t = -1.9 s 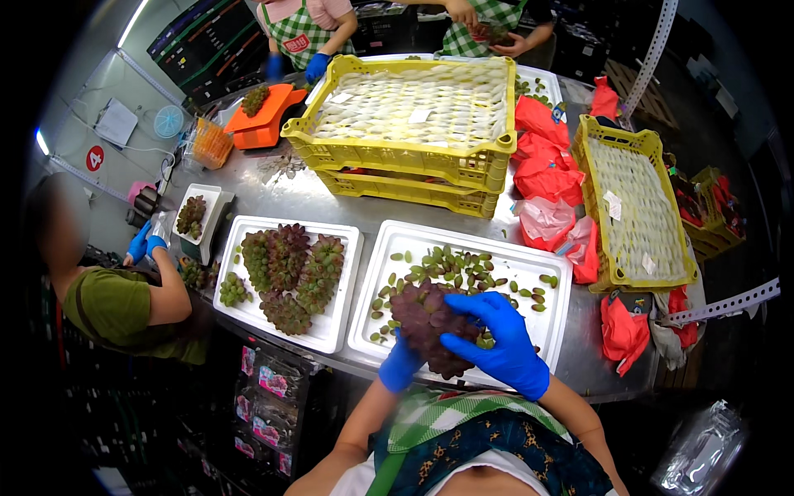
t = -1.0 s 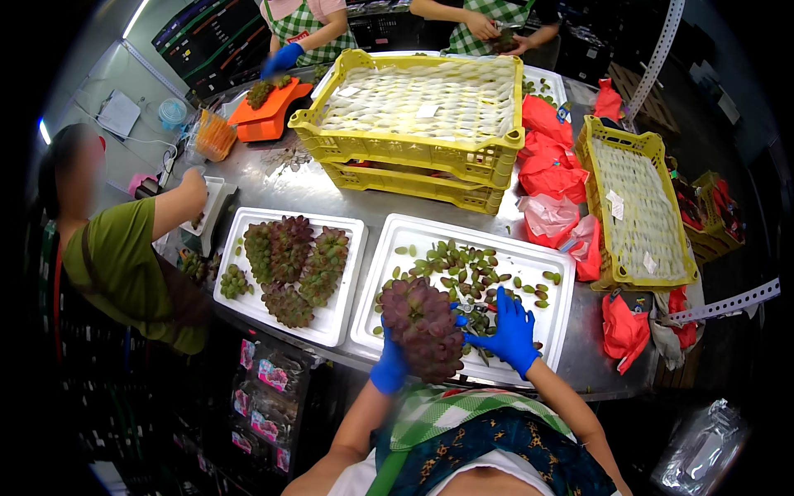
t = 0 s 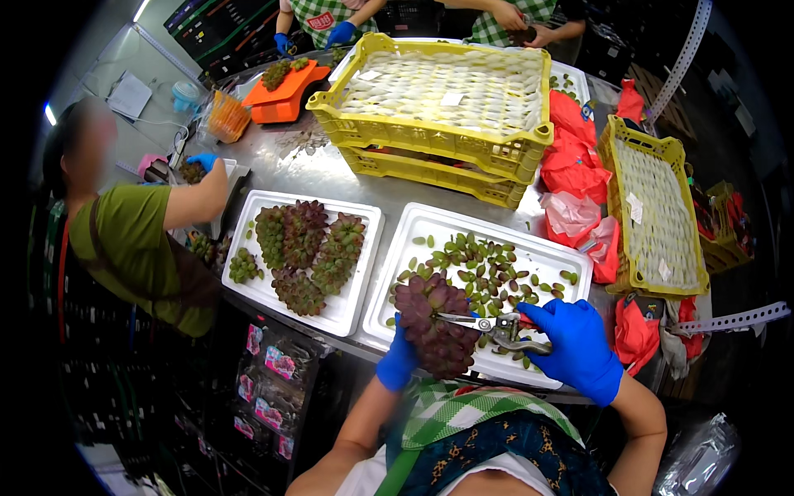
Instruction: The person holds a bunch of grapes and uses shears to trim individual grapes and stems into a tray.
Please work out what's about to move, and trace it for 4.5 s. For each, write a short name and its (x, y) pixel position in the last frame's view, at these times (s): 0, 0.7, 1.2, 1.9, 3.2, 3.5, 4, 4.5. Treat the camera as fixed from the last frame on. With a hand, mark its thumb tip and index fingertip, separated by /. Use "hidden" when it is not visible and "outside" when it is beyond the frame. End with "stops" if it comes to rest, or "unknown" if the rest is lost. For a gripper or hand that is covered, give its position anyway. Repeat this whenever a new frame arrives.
metal shears with red handles: (502, 327) (500, 325) (504, 325) (503, 315) (514, 341) (516, 342) (523, 344) (523, 344)
left hand: (442, 313)/(455, 291) (435, 310)/(450, 287) (428, 303)/(452, 289) (434, 307)/(455, 291) (444, 318)/(454, 315) (452, 325)/(463, 310) (458, 333)/(468, 312) (458, 317)/(468, 300)
right hand: (528, 350)/(524, 310) (536, 341)/(526, 299) (547, 336)/(533, 299) (548, 309)/(547, 296) (544, 371)/(544, 323) (557, 358)/(556, 325) (559, 364)/(564, 342) (538, 370)/(557, 346)

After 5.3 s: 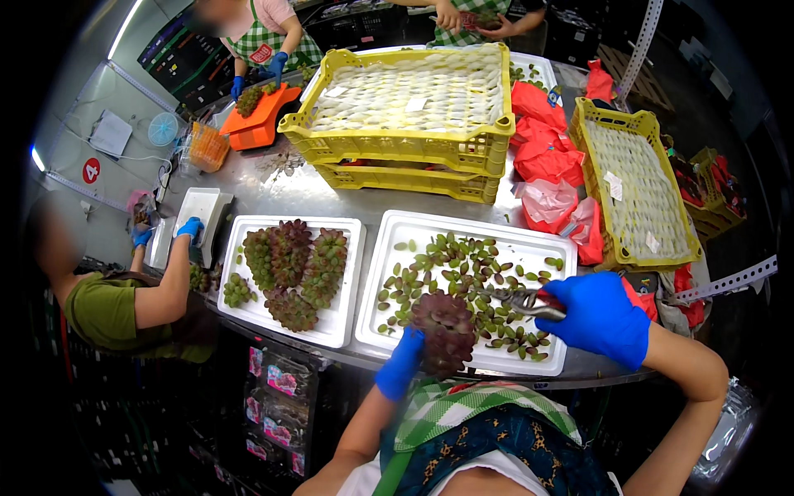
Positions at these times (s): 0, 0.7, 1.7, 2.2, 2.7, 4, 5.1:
large purple-green grape bunch: (442, 331) (453, 315) (452, 323) (458, 326) (457, 339) (464, 332) (450, 314)
metal shears with red handles: (524, 299) (492, 295) (483, 287) (477, 279) (451, 300) (515, 310) (461, 298)
left hand: (426, 326)/(442, 311) (439, 311)/(432, 296) (446, 329)/(453, 306) (451, 340)/(454, 302) (454, 347)/(455, 310) (447, 356)/(444, 307) (436, 313)/(451, 302)
right hand: (538, 327)/(549, 304) (481, 322)/(484, 303) (477, 311)/(493, 278) (478, 307)/(485, 269) (478, 318)/(471, 289) (549, 288)/(553, 287) (460, 329)/(481, 289)

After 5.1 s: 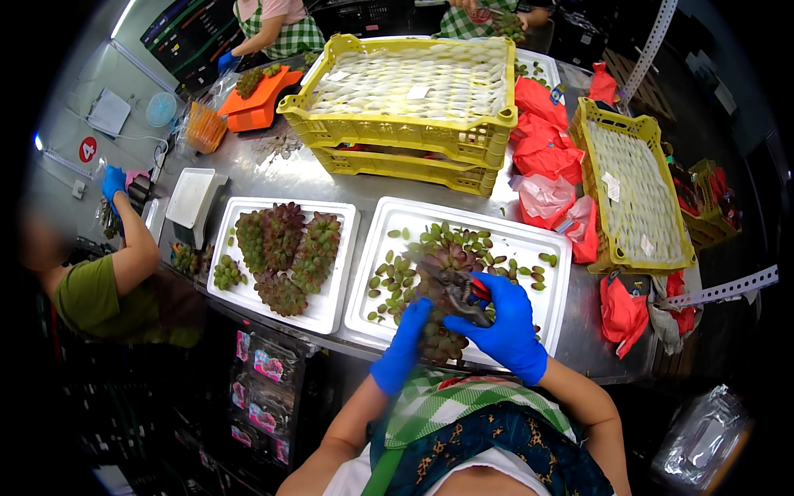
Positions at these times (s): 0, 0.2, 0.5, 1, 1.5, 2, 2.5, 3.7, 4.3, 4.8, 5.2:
large purple-green grape bunch: (443, 304) (450, 306) (445, 305) (438, 303) (441, 307) (442, 311) (442, 310) (450, 312) (456, 318) (448, 317) (439, 310)
metal shears with red handles: (455, 288) (454, 285) (483, 283) (505, 297) (496, 295) (496, 297) (496, 299) (512, 290) (500, 290) (505, 273) (523, 273)
left hand: (429, 301)/(444, 292) (435, 302)/(440, 290) (423, 298)/(446, 294) (417, 296)/(440, 291) (421, 298)/(434, 290) (422, 302)/(437, 299) (421, 300)/(443, 297) (432, 307)/(437, 297) (447, 309)/(443, 295) (429, 303)/(455, 302) (414, 302)/(449, 302)
right hand: (453, 319)/(476, 279) (457, 311)/(472, 279) (482, 308)/(487, 273) (543, 298)/(533, 274) (541, 288)/(526, 265) (539, 289)/(524, 270) (508, 325)/(515, 295) (553, 286)/(539, 261) (538, 280)/(542, 279) (548, 275)/(544, 264) (528, 305)/(541, 272)

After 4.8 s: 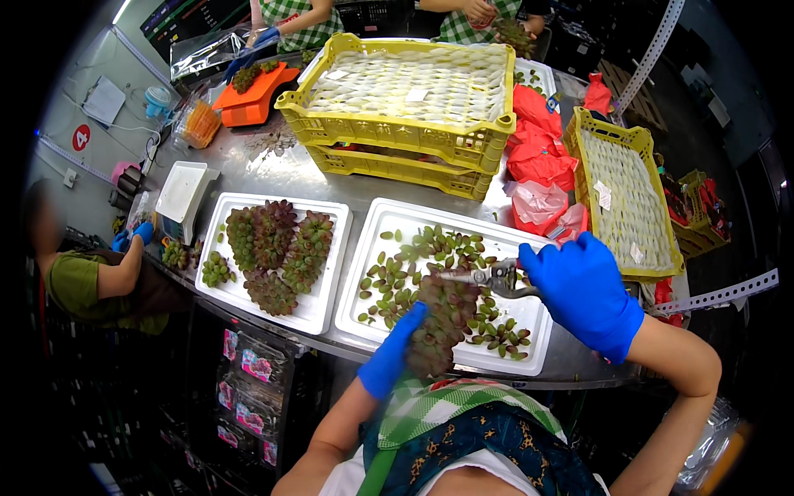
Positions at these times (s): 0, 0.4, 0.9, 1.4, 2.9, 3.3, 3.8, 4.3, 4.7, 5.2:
large purple-green grape bunch: (440, 320) (432, 312) (445, 317) (428, 307) (424, 304) (429, 303) (443, 304) (440, 313) (429, 308) (437, 314)
metal shears with red handles: (500, 277) (517, 278) (479, 270) (497, 317) (497, 317) (464, 310) (449, 316) (476, 305) (501, 316) (497, 322)
left hand: (422, 306)/(447, 305) (407, 304)/(441, 305) (433, 311)/(444, 303) (419, 303)/(421, 299) (395, 297)/(438, 292) (400, 304)/(439, 297) (411, 308)/(439, 311) (411, 302)/(447, 304) (401, 299)/(446, 305) (410, 306)/(449, 312)
right hand: (542, 280)/(538, 269) (521, 309)/(534, 277) (472, 300)/(493, 268) (516, 340)/(518, 310) (486, 343)/(498, 318) (446, 342)/(471, 303) (460, 337)/(471, 302) (480, 331)/(485, 298) (537, 332)/(531, 305) (533, 331)/(525, 306)

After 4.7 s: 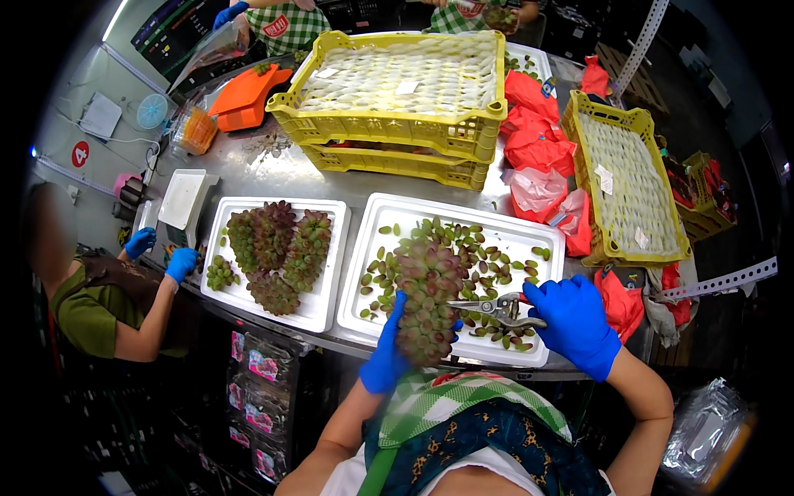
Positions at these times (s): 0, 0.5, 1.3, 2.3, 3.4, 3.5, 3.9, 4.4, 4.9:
large purple-green grape bunch: (428, 301) (437, 308) (432, 308) (431, 305) (427, 302) (429, 302) (449, 305) (449, 308) (437, 310)
metal shears with red handles: (501, 308) (499, 313) (494, 314) (513, 308) (505, 270) (499, 274) (484, 297) (500, 284) (508, 285)
left hand: (400, 293)/(446, 297) (408, 300)/(450, 304) (403, 297)/(449, 304) (402, 296)/(446, 299) (381, 296)/(441, 285) (386, 299)/(441, 293) (430, 306)/(436, 281) (428, 308)/(436, 283) (388, 298)/(444, 296)
right hand: (538, 323)/(531, 295) (534, 322)/(525, 297) (531, 311)/(525, 299) (532, 325)/(531, 290) (473, 308)/(468, 282) (470, 308)/(480, 277) (463, 317)/(486, 287) (478, 305)/(492, 284) (488, 306)/(516, 277)

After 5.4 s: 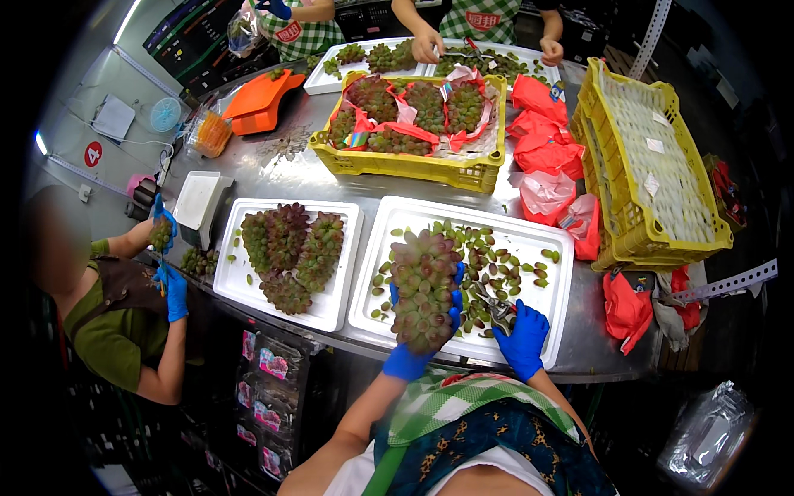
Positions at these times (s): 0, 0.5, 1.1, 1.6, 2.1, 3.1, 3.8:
large purple-green grape bunch: (424, 290) (428, 285) (437, 288) (457, 287) (483, 290) (446, 294) (433, 301)
metal shears with red handles: (496, 309) (495, 313) (527, 320) (527, 320) (527, 320) (527, 320) (512, 314)
left hand: (413, 296)/(448, 286) (458, 301)/(453, 269) (406, 285)/(438, 267) (424, 286)/(439, 269) (440, 293)/(436, 266) (412, 291)/(441, 279) (405, 301)/(436, 286)
right hand: (496, 329)/(519, 302) (490, 326)/(507, 293) (456, 331)/(470, 290) (484, 293)/(495, 259) (515, 282)/(481, 274) (495, 351)/(523, 299) (534, 347)/(535, 301)

